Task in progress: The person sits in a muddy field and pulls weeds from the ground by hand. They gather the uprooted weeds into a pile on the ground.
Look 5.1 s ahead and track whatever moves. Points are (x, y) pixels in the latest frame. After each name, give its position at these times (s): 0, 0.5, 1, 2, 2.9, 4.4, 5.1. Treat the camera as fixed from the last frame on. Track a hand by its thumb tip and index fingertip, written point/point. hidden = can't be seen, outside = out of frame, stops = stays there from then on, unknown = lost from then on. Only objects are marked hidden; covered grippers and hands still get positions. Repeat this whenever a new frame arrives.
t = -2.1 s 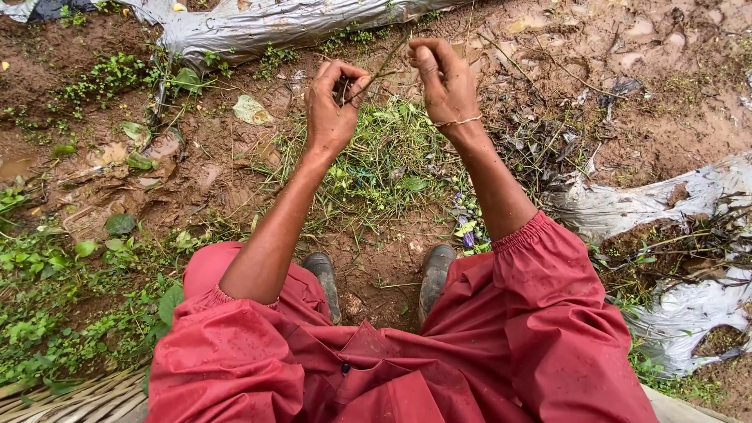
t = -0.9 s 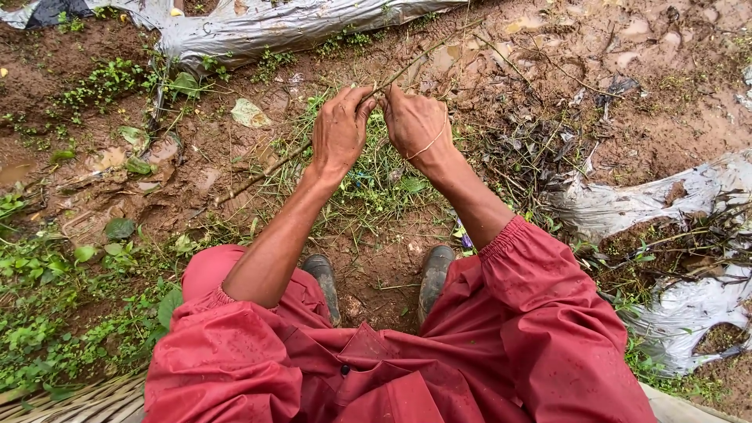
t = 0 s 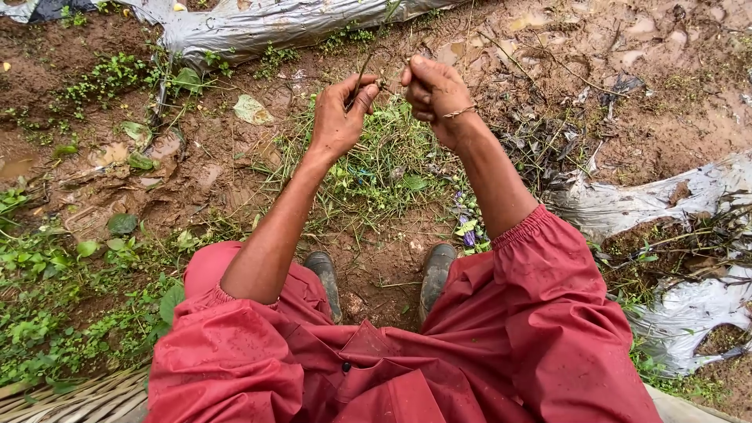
long thin woody stem: (353, 94) (347, 86) (326, 99) (316, 109) (291, 123) (298, 128) (307, 148)
left hand: (375, 89)/(376, 80) (362, 88)/(358, 73) (348, 89)/(352, 72) (348, 92)/(354, 76) (352, 99)/(357, 88) (364, 103)/(365, 88) (383, 111)/(383, 111)
right hand: (413, 57)/(407, 82) (462, 31)/(460, 8) (437, 52)/(432, 43) (446, 60)/(437, 53) (402, 92)/(396, 86) (392, 85)/(391, 63) (398, 104)/(397, 101)

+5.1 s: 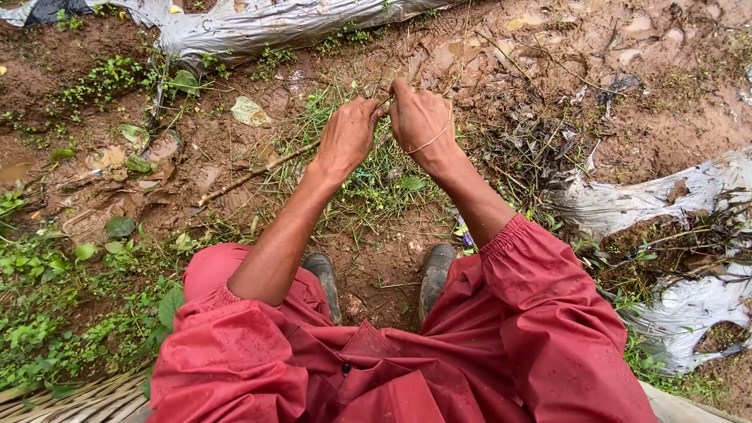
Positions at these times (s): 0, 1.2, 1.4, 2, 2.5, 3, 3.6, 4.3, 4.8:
long thin woody stem: (305, 149) (291, 136) (293, 130) (306, 127) (341, 131) (334, 116) (311, 112) (305, 113) (310, 140)
left hand: (381, 111)/(381, 112) (360, 114)/(372, 96) (376, 118)/(376, 103) (368, 108)/(369, 109) (369, 107)/(370, 112) (363, 92)/(362, 100) (365, 94)/(366, 88) (374, 102)/(359, 109) (370, 93)/(360, 116)
right hand: (396, 104)/(394, 101) (388, 87)/(388, 82) (384, 97)/(386, 107) (400, 104)/(406, 107) (396, 90)/(400, 97) (414, 89)/(413, 80) (401, 76)/(395, 54) (385, 104)/(396, 103) (383, 93)/(391, 104)

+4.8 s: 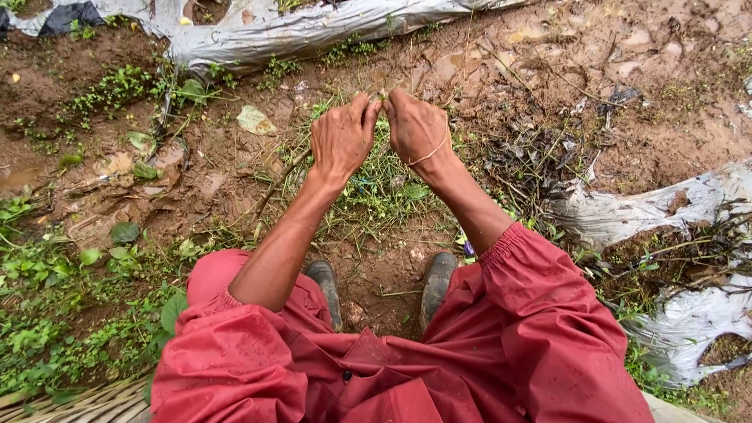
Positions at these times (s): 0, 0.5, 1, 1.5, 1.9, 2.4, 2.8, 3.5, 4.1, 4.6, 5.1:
long thin woody stem: (315, 148) (318, 154) (323, 143) (336, 137) (345, 122) (329, 123) (318, 132) (330, 144) (335, 134) (374, 117) (399, 108)
left hand: (373, 103)/(363, 125) (380, 100)/(374, 121) (369, 98)/(360, 119) (381, 117)/(383, 112) (378, 115)/(378, 102) (381, 113)/(381, 102) (380, 117)/(375, 121) (376, 105)/(380, 109) (378, 116)/(379, 80) (395, 115)/(393, 96) (413, 130)/(409, 130)
right hand: (386, 103)/(394, 114) (389, 98)/(387, 111) (459, 70)/(451, 76) (406, 83)/(408, 69) (408, 85)/(404, 89) (391, 113)/(399, 108) (396, 119)/(403, 125) (385, 108)/(392, 131) (386, 94)/(388, 86) (403, 95)/(404, 97) (415, 91)/(418, 95)

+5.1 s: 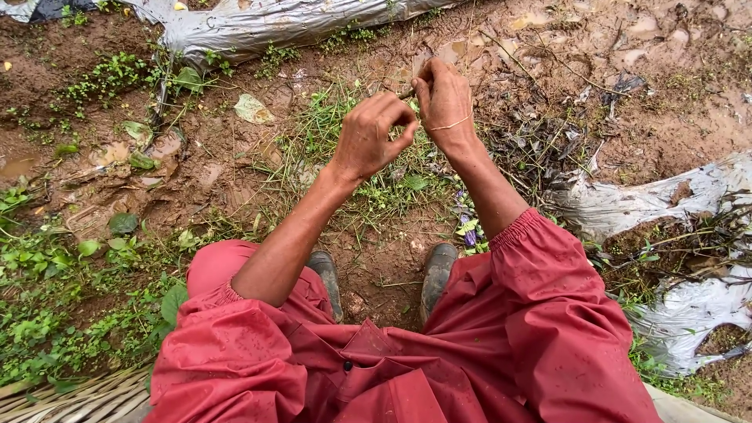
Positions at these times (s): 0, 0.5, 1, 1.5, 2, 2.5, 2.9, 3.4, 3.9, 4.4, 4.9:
long thin woody stem: (399, 96) (407, 104) (407, 108) (401, 118) (395, 128) (375, 108) (374, 107) (354, 114) (349, 118) (339, 119) (348, 123)
left hand: (414, 120)/(409, 120) (431, 136)/(427, 123) (398, 110)/(395, 114) (424, 127)/(419, 125) (368, 97)/(367, 101) (390, 128)/(375, 107) (379, 113)/(374, 113) (376, 111)/(368, 117) (377, 112)/(361, 123) (373, 98)/(362, 113) (380, 112)/(376, 112)
right hand: (416, 79)/(419, 83) (413, 94)/(421, 89) (414, 103)/(416, 98) (411, 121)/(413, 107) (402, 116)/(407, 109) (409, 85)/(410, 84) (390, 111)/(397, 106) (395, 116)/(403, 118) (406, 116)/(401, 125) (413, 89)/(417, 99) (395, 91)/(399, 78)

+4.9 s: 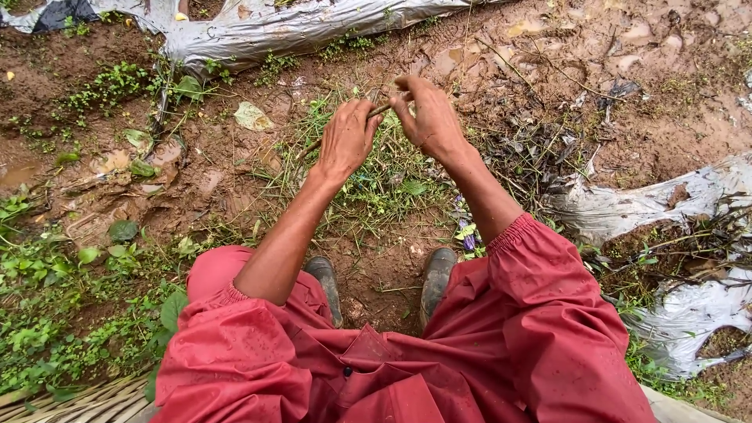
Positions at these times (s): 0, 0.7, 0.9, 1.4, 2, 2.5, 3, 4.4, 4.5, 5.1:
long thin woody stem: (347, 128) (374, 108) (376, 108) (378, 116) (338, 116) (378, 107) (386, 102) (365, 103) (368, 102) hidden
left hand: (378, 117)/(374, 117) (375, 112)/(373, 108) (376, 114)/(375, 109) (377, 114)/(362, 124) (352, 92)/(354, 108) (377, 114)/(382, 108) (371, 110)/(368, 108) (372, 108)/(367, 128) (376, 107)/(368, 120) (381, 132)/(365, 86)
right hand: (392, 96)/(396, 84) (390, 115)/(394, 111) (385, 118)/(389, 112) (404, 114)/(396, 125) (411, 87)/(414, 93) (381, 103)/(380, 99) (404, 92)/(403, 94) (418, 90)/(418, 100) (415, 82)/(417, 89) (471, 80)/(471, 78)

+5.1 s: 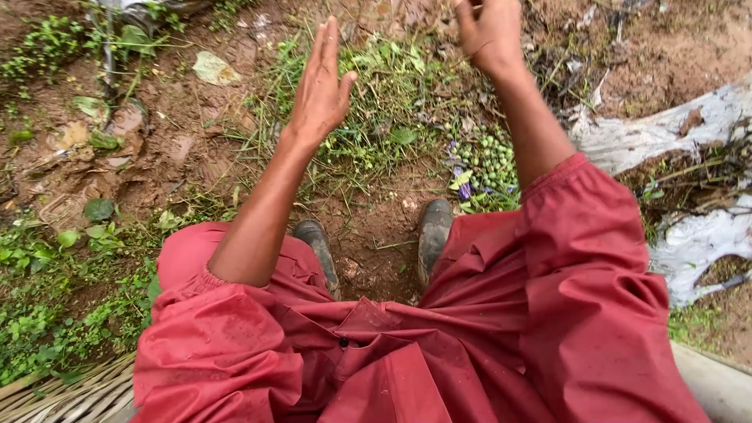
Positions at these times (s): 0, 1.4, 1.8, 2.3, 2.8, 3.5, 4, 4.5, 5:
branched stem with dark wilted leaves: hidden (515, 121) (562, 17) outside outside outside (299, 14) (342, 31) (348, 37)
left hand: (355, 75)/(328, 17) (392, 140)/(388, 113) (395, 128)/(392, 91) (360, 66)/(339, 13) (332, 35)/(337, 8) outside (299, 6)/(300, 9) (349, 35)/(328, 14) (354, 41)/(343, 18)
right hand: outside (513, 137)/(515, 142) (600, 3)/(587, 19) outside outside (393, 3)/(387, 13) (349, 33)/(350, 9) (350, 19)/(351, 22) (359, 17)/(362, 28)

